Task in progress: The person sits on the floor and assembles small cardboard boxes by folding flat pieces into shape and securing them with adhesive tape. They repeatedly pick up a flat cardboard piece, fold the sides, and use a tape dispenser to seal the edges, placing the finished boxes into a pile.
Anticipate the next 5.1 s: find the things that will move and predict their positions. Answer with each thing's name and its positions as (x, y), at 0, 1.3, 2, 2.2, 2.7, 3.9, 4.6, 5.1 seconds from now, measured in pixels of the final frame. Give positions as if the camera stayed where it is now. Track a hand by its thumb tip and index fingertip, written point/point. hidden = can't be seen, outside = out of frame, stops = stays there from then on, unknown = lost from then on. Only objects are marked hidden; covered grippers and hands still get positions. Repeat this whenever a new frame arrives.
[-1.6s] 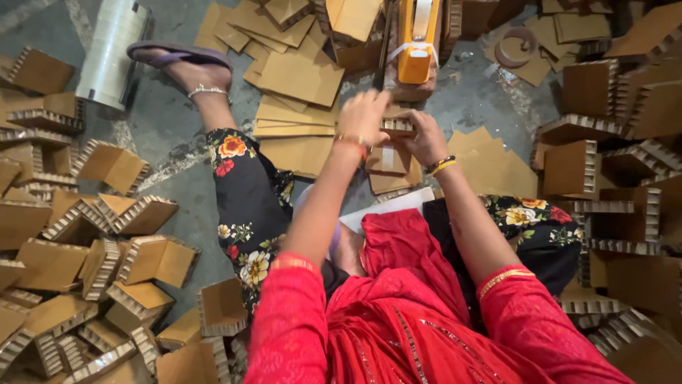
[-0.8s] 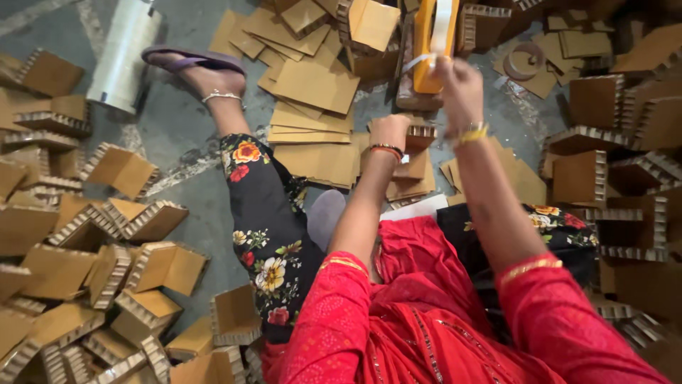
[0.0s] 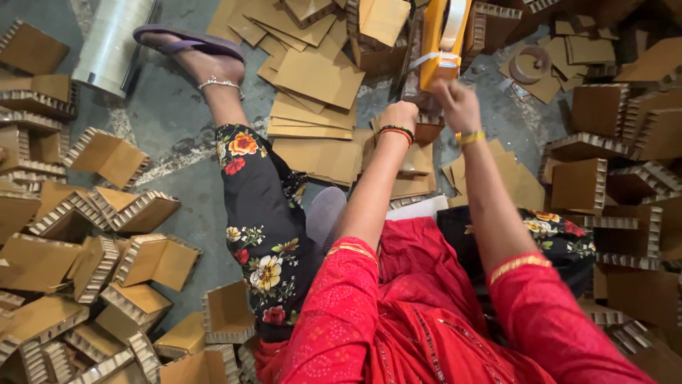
L-shaped honeycomb cardboard piece: (422, 130) (429, 134) (418, 142) (424, 132) (430, 118) (433, 156) (515, 71) hidden
left hand: (406, 113)/(406, 115) (417, 128)/(432, 102) (405, 135)/(415, 127) (410, 122)/(418, 115) (417, 106)/(423, 97) (429, 171)/(433, 169) (401, 197)/(402, 199) (408, 196)/(401, 194)
right hand: (434, 85)/(429, 89) (426, 154)/(437, 131) (445, 21)/(447, 36) (466, 53)/(458, 73) (432, 126)/(442, 142) (443, 135)/(434, 130) (555, 90)/(543, 92) (631, 81)/(674, 55)

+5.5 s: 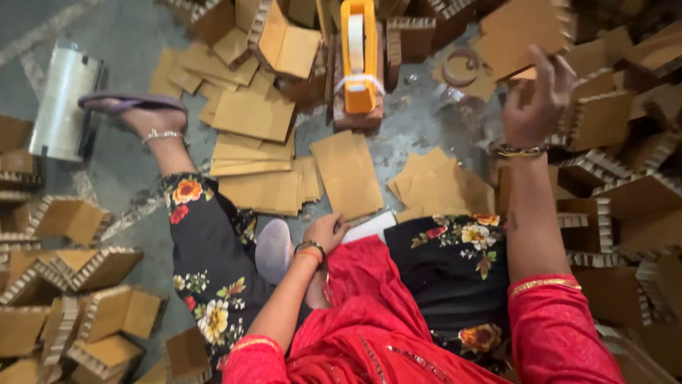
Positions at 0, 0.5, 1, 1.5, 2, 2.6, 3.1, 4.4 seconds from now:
L-shaped honeycomb cardboard piece: (522, 36) (376, 193) (360, 194) (359, 205) (358, 206) (362, 196) (365, 194) (374, 191)
small flat cardboard sheet: hidden hidden hidden hidden (436, 188) (437, 186) (367, 204) (369, 206)
long flat cardboard sheet: (346, 174) (346, 174) (346, 174) (361, 162) (350, 195) hidden hidden hidden
left hand: (348, 226)/(341, 225) (342, 213)/(333, 215) (344, 209)/(338, 203) (342, 147)/(345, 143) (357, 205)/(345, 185) (341, 197)/(346, 183) (342, 188)/(353, 177) (350, 186)/(360, 172)
right hand: (523, 82)/(531, 55) (379, 177)/(371, 167) (373, 184)/(364, 173) (361, 189)/(352, 182) (352, 191)/(337, 167) (435, 192)/(442, 171) (369, 197)/(382, 178) (369, 197)/(384, 179)

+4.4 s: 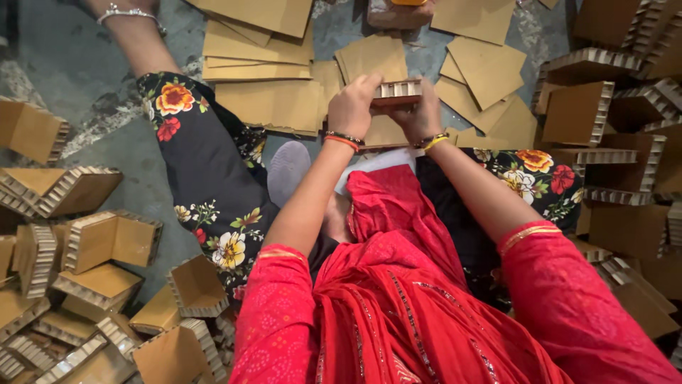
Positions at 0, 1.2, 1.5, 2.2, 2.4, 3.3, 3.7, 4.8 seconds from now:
L-shaped honeycomb cardboard piece: (392, 105) (382, 88) (384, 74) (392, 70) (391, 72) (380, 113) (331, 79) (376, 90)
left hand: (366, 96)/(381, 78) (363, 71)/(377, 55) (363, 56)/(377, 46) (366, 50)/(379, 40) (367, 51)/(380, 40) (377, 132)/(371, 117) (326, 101)/(300, 98) (356, 71)/(363, 66)
right hand: (383, 111)/(403, 90) (390, 65)/(409, 37) outside (390, 69)/(398, 88) (392, 82)/(421, 76) (396, 78)/(400, 67) (370, 120)/(367, 72) outside

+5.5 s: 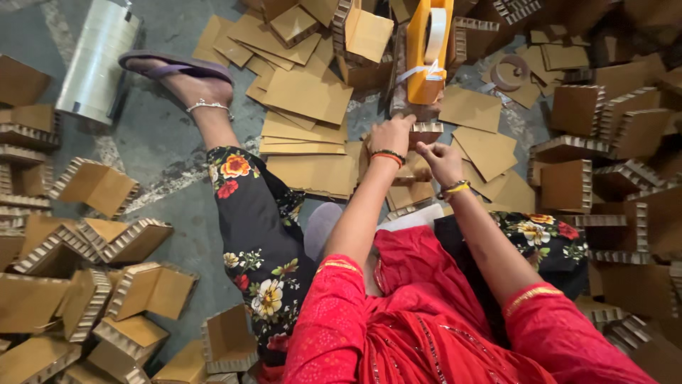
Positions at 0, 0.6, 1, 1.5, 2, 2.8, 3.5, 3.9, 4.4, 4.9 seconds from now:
L-shaped honeycomb cardboard piece: (420, 144) (419, 146) (414, 162) (409, 160) (400, 139) (410, 128) (412, 129) (419, 157) (412, 163) (409, 166)
left hand: (405, 128)/(412, 122) (402, 130)/(410, 123) (406, 164)/(413, 154) (408, 162)/(408, 136) (382, 139)/(396, 124) (391, 128)/(407, 110) (398, 132)/(409, 115) (403, 158)/(418, 143) (402, 173)/(408, 163) (398, 180)/(406, 169)
right hand: (422, 146)/(423, 156) (420, 87)/(418, 98) (418, 145)/(418, 141) (416, 170)/(415, 133) (419, 142)/(421, 125) (414, 139)/(414, 151) (416, 87)/(419, 96) (418, 134)/(416, 134) (413, 150)/(413, 148) (404, 182)/(419, 143)

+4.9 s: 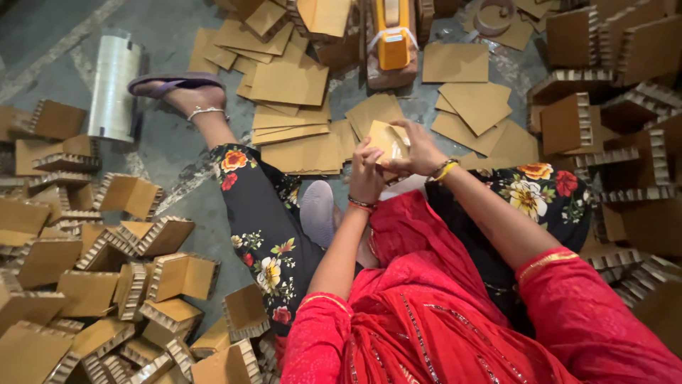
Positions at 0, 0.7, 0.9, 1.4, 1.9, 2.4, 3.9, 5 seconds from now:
L-shaped honeycomb cardboard piece: (388, 147) (424, 197) hidden hidden hidden hidden hidden hidden
L-shaped honeycomb cardboard piece: (566, 124) (566, 124) (556, 116) (526, 93) (389, 158) (390, 162) (399, 152) (393, 155)
small flat cardboard sheet: (455, 63) (455, 63) (455, 63) (455, 63) (455, 63) (455, 63) (477, 62) (405, 149)
left hand: (379, 162)/(381, 151) (384, 182)/(395, 170) (383, 169)/(382, 162) (373, 157)/(373, 157) (369, 139)/(363, 107) (376, 129)/(368, 107) (375, 150)/(385, 134) (386, 137)/(386, 134)
right hand: (386, 164)/(395, 122) (428, 175)/(436, 167) (565, 29)/(536, 26) (538, 106)/(540, 77) (390, 144)/(384, 137) (393, 149)/(389, 140) (489, 48)/(492, 35) (421, 160)/(402, 158)

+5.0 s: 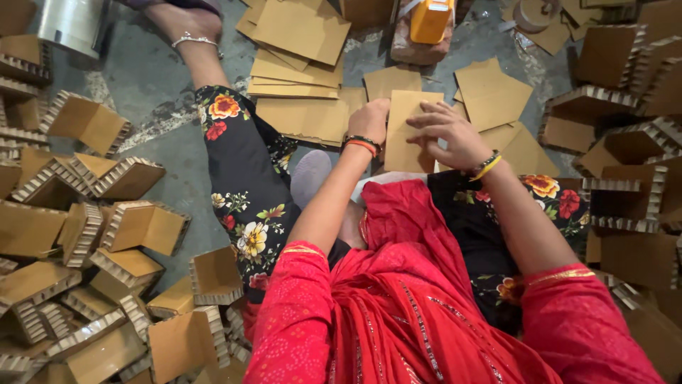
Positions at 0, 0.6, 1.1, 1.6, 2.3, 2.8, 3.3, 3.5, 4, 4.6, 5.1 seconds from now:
L-shaped honeycomb cardboard piece: (394, 133) (408, 131) (411, 127) (409, 116) (412, 89) (416, 94) (423, 86) (422, 85) (417, 105) (356, 85) (395, 119)
small flat cardboard sheet: (412, 130) (410, 138) (414, 135) (406, 132) (409, 106) hidden hidden hidden hidden hidden hidden
left hand: (391, 112)/(391, 109) (388, 120)/(396, 104) (403, 126)/(404, 106) (386, 102)/(398, 94) (391, 75)/(397, 69) (399, 73)/(404, 68) (404, 65)/(413, 59) (404, 62)/(413, 56) (402, 95)/(412, 91) (349, 107)/(330, 104) (384, 115)/(373, 88)
right hand: (427, 146)/(408, 140) (416, 135)/(400, 105) (398, 134)/(400, 110) (419, 122)/(429, 84) (427, 89)/(435, 63) (462, 26)/(455, 49) (419, 92)/(434, 107) (423, 60)/(439, 50) (426, 86)/(425, 82) (387, 127)/(392, 83) (401, 112)/(397, 89)

